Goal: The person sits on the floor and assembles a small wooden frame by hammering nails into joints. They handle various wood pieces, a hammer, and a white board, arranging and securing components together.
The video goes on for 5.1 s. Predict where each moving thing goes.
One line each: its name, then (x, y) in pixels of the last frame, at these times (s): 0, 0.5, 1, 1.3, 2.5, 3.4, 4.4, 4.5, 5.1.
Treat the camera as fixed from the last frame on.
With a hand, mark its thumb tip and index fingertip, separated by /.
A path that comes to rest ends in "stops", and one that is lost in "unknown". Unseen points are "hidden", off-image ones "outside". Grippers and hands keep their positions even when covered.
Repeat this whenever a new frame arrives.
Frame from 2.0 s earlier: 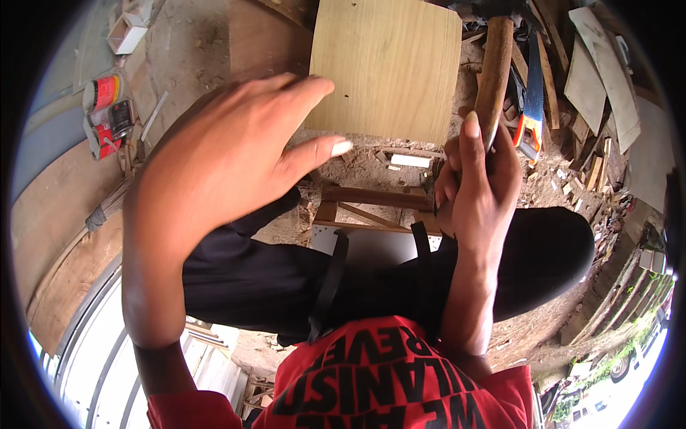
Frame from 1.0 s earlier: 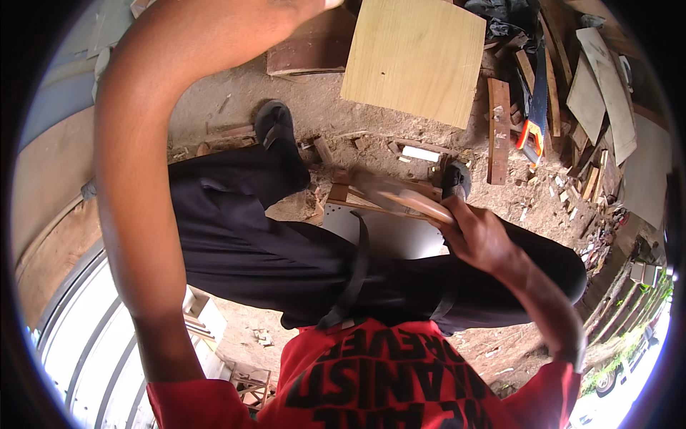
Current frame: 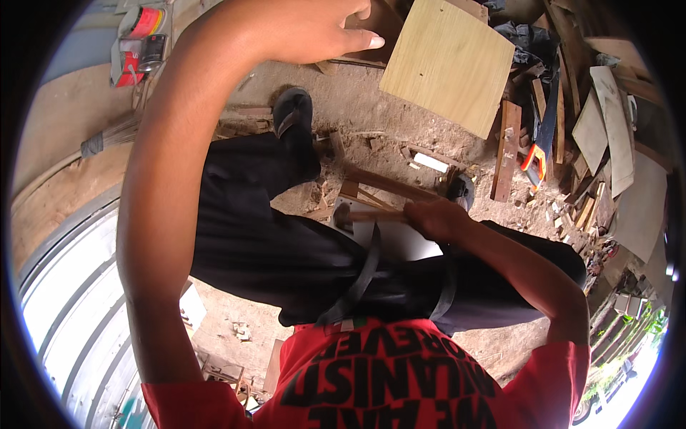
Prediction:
claw hammer with wooden handle: (372, 217) (381, 204) (432, 216) (483, 239) (461, 263) (453, 253) (460, 257) (457, 244) (555, 153)
left hand: (378, 38)/(342, 30) (392, 44)/(347, 39) (461, 68)/(422, 42) (491, 117)/(485, 84) (444, 176)/(442, 158) (448, 176)/(444, 158) (438, 185)/(441, 166) (435, 186)/(442, 165) (484, 151)/(490, 135)
right hand: (413, 225)/(412, 216) (409, 215)/(412, 208) (462, 219)/(468, 207) (507, 242)/(509, 235) (483, 261)/(484, 261) (474, 260)/(476, 260) (484, 258)/(483, 256) (486, 249)/(486, 251) (569, 184)/(568, 182)

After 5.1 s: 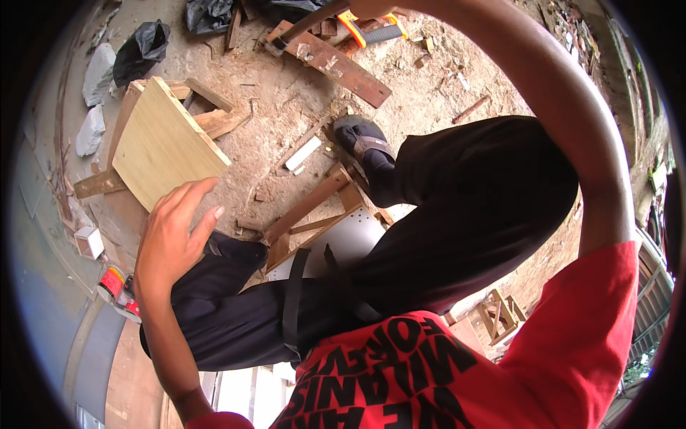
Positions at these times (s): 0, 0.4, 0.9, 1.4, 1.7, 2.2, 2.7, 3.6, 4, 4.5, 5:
claw hammer with wooden handle: (311, 21) (291, 16) (257, 78) (362, 138) (387, 164) (395, 162) (389, 142) (377, 162) (386, 158) (351, 148) (339, 147)
left hand: (215, 209)/(210, 182) (219, 184)/(214, 160) (359, 212)/(338, 211) (360, 203)/(350, 212) (348, 212)/(344, 222) (348, 213)/(343, 224) (342, 209)/(336, 220) (340, 202)/(335, 213) (340, 203)/(335, 217) (343, 198)/(338, 216) (348, 198)/(343, 214)
right hand: (374, 10)/(377, 6) (374, 16)/(383, 19) (272, 93)/(290, 101) (373, 163)/(370, 169) (397, 190)/(388, 196) (399, 187)/(392, 196) (381, 166)/(382, 171) (378, 182)/(376, 190) (385, 179)/(383, 189) (374, 200)/(381, 178) (369, 184)/(372, 167)

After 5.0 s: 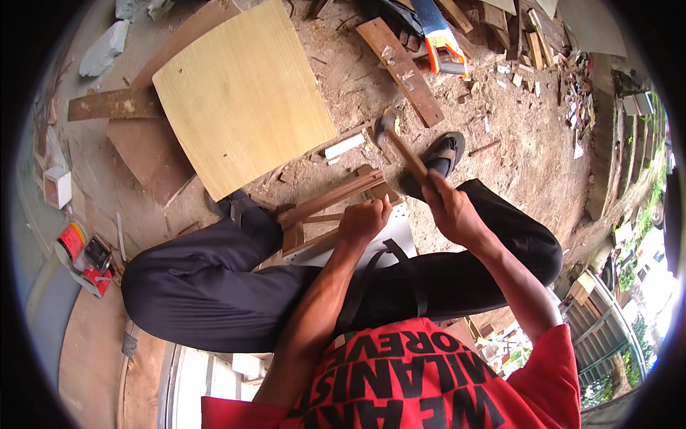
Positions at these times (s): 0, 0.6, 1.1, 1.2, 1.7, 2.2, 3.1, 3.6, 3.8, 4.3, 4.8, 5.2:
claw hammer with wooden handle: (406, 153) (404, 146) (402, 128) (400, 129) (399, 155) (425, 180) (450, 247) (449, 228) (458, 242) (451, 242) (506, 138) (494, 160)
left hand: (386, 200)/(375, 214) (389, 199)/(377, 213) (392, 200)/(381, 213) (391, 201)/(380, 215) (388, 201)/(375, 213) (387, 198)/(375, 211) (368, 205)/(361, 217) (365, 206)/(359, 217) (365, 205)/(361, 215) (368, 202)/(361, 207) (386, 204)/(372, 210) (389, 199)/(374, 200)
right hand: (428, 193)/(428, 179) (431, 186)/(429, 175) (433, 161)/(440, 154) (435, 157)/(444, 153) (432, 158)/(440, 148) (445, 177)/(450, 165) (445, 227)/(456, 220) (447, 214)/(446, 211) (449, 215)/(449, 211) (447, 214)/(452, 213) (513, 139)/(521, 145) (463, 169)/(477, 188)

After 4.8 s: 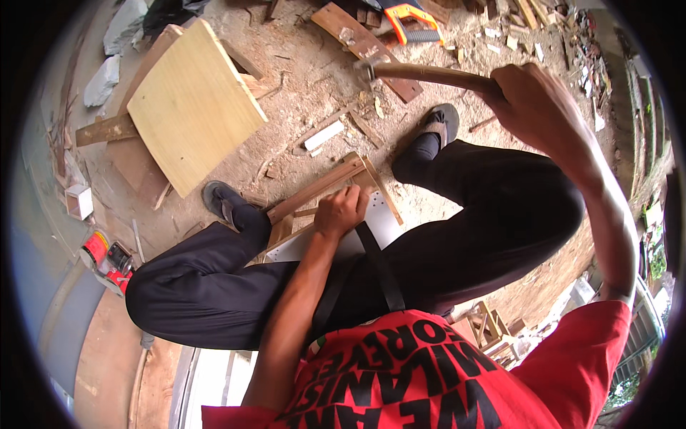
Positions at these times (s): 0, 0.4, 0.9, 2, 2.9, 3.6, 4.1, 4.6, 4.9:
claw hammer with wooden handle: (429, 74) (259, 87) (221, 120) (317, 91) (320, 78) (320, 78) (328, 80) (333, 69) (336, 48)
small metal nail: hidden hidden hidden hidden hidden (332, 110) (328, 161) (335, 178) (346, 190)
left hand: (366, 191)/(353, 198) (371, 186)/(357, 188) (356, 172)/(337, 174) (176, 115)/(147, 101) (169, 113)/(144, 99) (313, 114)/(296, 91) (337, 161)/(335, 153) (349, 182)/(347, 175) (360, 193)/(359, 186)
right hand: (482, 90)/(499, 98) (387, 128)/(424, 151) (379, 105)/(407, 137) (365, 96)/(370, 85) (292, 61)/(293, 59) (336, 109)/(338, 104) (346, 93)/(362, 89) (354, 81)/(357, 71) (341, 63)/(360, 60)

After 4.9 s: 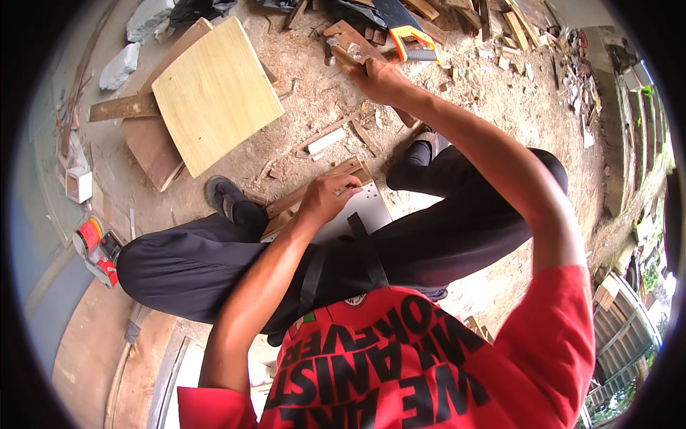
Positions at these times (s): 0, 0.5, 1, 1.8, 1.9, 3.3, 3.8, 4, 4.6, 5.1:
claw hammer with wooden handle: (346, 58) (389, 102) (421, 173) (402, 191) (408, 195) (415, 199) (411, 191) (410, 185) (401, 191) (409, 202)
small metal nail: (346, 189) (364, 187) (369, 192) (367, 193) (370, 193) stops
left hand: (360, 190)/(359, 184) (365, 191)/(365, 185) (362, 193)/(367, 190) (359, 193)/(366, 190) (359, 191)/(367, 188) (351, 184)/(354, 177) (359, 184)/(349, 198) (355, 183)/(346, 199) (351, 185)/(346, 195) (355, 184)/(347, 202)
right hand: (349, 72)/(366, 71) (402, 129)/(413, 116) (436, 174)/(442, 153) (424, 189)/(423, 174) (428, 189)/(427, 175) (433, 196)/(428, 180) (430, 192)/(434, 178) (431, 185)/(436, 172) (425, 194)/(429, 180) (427, 206)/(428, 185)

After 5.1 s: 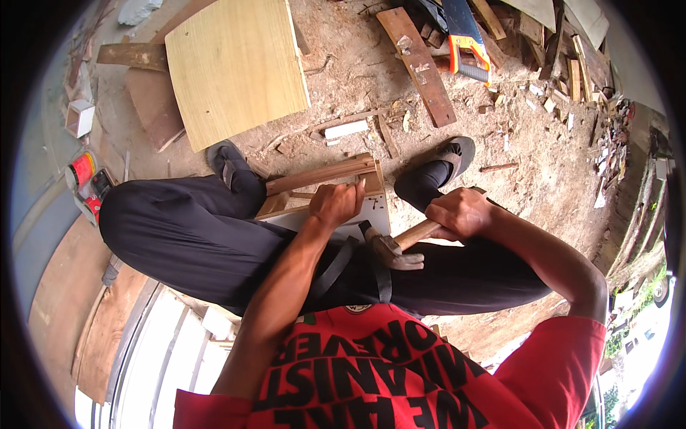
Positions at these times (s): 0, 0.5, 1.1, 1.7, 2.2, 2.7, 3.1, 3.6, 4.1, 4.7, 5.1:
claw hammer with wooden handle: (415, 234) (412, 223) (416, 222) (419, 227) (416, 221) (414, 214) (420, 232) (422, 214) (428, 227) (421, 231) (422, 207)
left hand: (363, 184)/(350, 199) (370, 207)/(354, 197) (378, 206)/(350, 199) (379, 204)/(352, 199) (378, 203)/(353, 196) (378, 201)/(352, 196) (362, 195)/(356, 192) (366, 189)/(353, 199) (363, 188)/(348, 199) (360, 185)/(347, 201) (357, 187)/(347, 198)
right hand: (429, 235)/(437, 215) (432, 227)/(443, 211) (433, 224)/(444, 210) (432, 224)/(441, 213) (432, 223)/(443, 212) (429, 219)/(441, 209) (432, 234)/(443, 219) (436, 225)/(445, 206) (437, 236)/(441, 210) (428, 230)/(439, 210) (435, 217)/(451, 204)

